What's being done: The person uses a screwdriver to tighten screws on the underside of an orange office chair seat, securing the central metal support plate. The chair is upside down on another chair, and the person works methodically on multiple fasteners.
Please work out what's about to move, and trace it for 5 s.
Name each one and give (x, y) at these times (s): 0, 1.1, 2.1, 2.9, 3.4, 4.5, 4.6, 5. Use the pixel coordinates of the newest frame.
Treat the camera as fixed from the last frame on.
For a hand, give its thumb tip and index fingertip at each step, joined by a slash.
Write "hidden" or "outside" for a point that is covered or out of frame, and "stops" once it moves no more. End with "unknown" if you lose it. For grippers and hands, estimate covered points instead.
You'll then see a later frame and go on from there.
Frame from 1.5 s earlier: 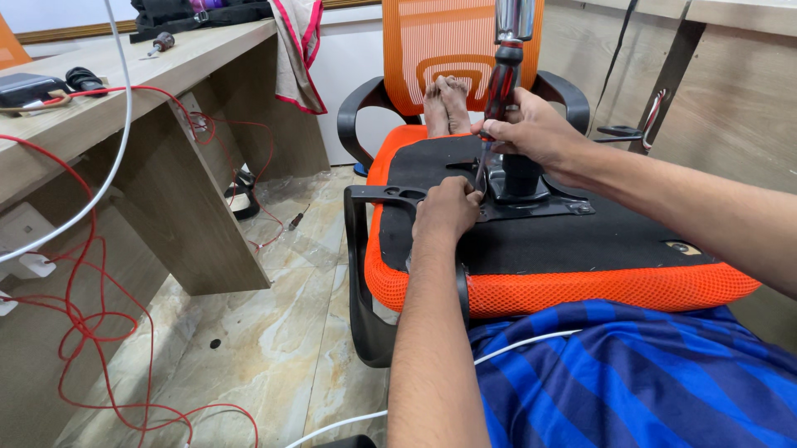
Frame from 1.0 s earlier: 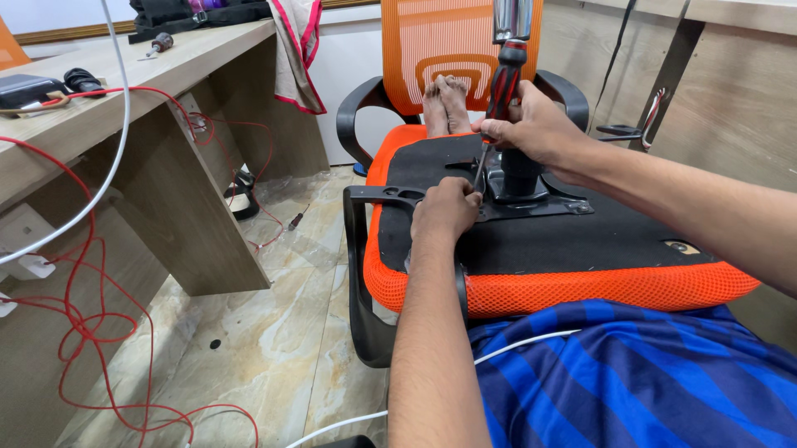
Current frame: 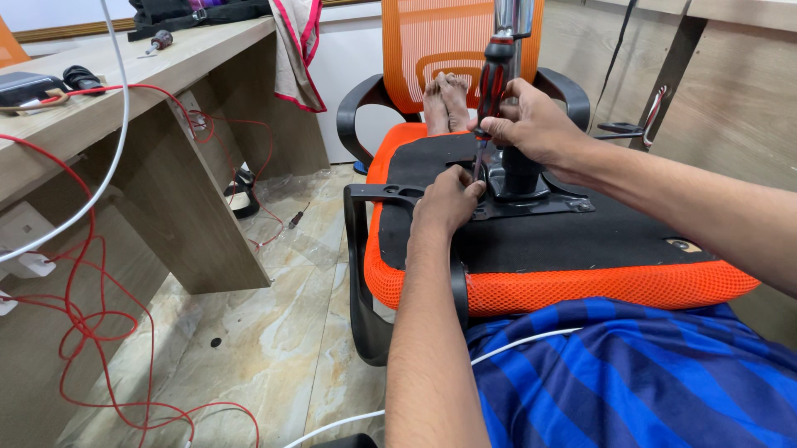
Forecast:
red and black screwdriver: (489, 101) (489, 100) (510, 88) (483, 149) (483, 153) (481, 147) (481, 152) (488, 175)
left hand: (483, 184)/(472, 185) (483, 186)/(473, 190) (470, 208)/(474, 198) (477, 191)/(461, 211) (533, 207)/(504, 212) (479, 196)/(479, 185) (478, 202)/(482, 192) (473, 206)/(479, 197)
right hand: (485, 122)/(487, 101) (482, 125)/(488, 105) (506, 101)/(499, 89) (486, 162)/(475, 146) (487, 167)/(476, 156) (486, 161)/(474, 153) (487, 166)/(475, 153) (483, 199)/(482, 194)

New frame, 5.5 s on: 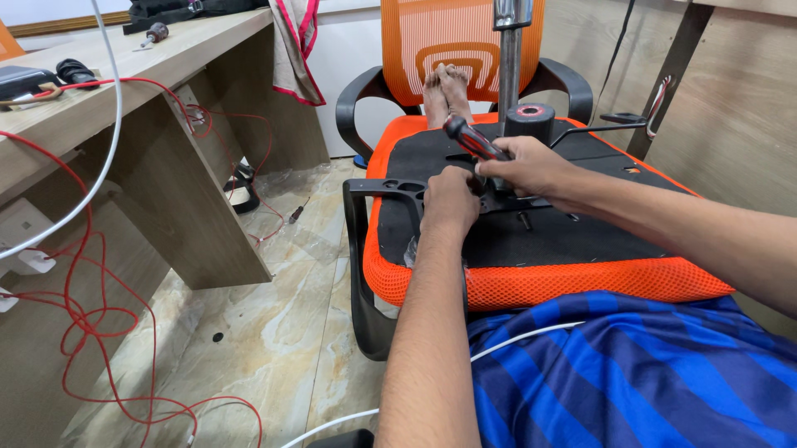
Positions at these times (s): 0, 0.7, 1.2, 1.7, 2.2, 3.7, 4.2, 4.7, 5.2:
red and black screwdriver: (487, 149) (503, 98) (503, 99) (500, 102) (481, 111) (504, 96) stops
left hand: (472, 199)/(481, 187) (473, 198)/(476, 193) (473, 203)/(473, 190) (477, 206)/(476, 191) (484, 193)/(492, 193) (467, 198)/(472, 189) (464, 197)/(468, 190) stops
right hand: (481, 171)/(488, 174) (492, 101)/(492, 84) (488, 107)/(491, 88) (488, 111)/(491, 90) (481, 135)/(480, 109) (495, 111)/(503, 83) (493, 113)/(501, 86) (493, 114)/(501, 87) (495, 108)/(503, 80)

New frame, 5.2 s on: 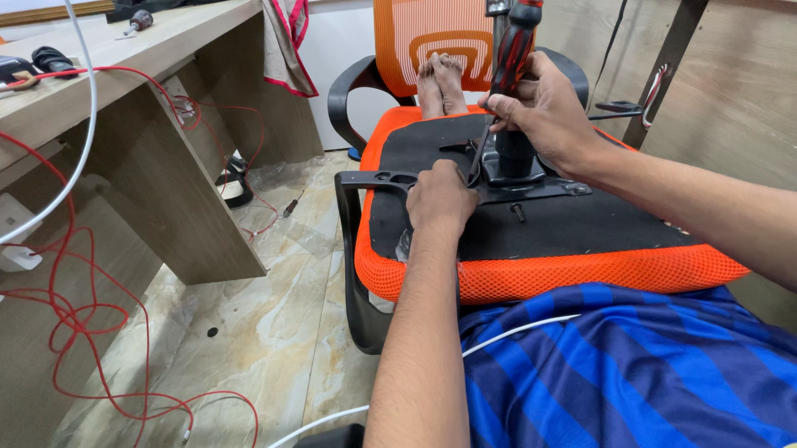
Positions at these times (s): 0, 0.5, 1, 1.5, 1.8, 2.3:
red and black screwdriver: (502, 82) (499, 87) (492, 93) (489, 93) (476, 94) (477, 97)
left hand: (471, 198)/(462, 188) (477, 200)/(459, 189) (471, 200)/(463, 194) (476, 175)/(475, 165) (472, 179)/(474, 169) (474, 178)/(475, 174)
right hand: (492, 98)/(499, 69) (489, 103)/(493, 75) (485, 110)/(489, 81) (470, 121)/(475, 89) (475, 122)/(472, 97) (465, 126)/(457, 100)

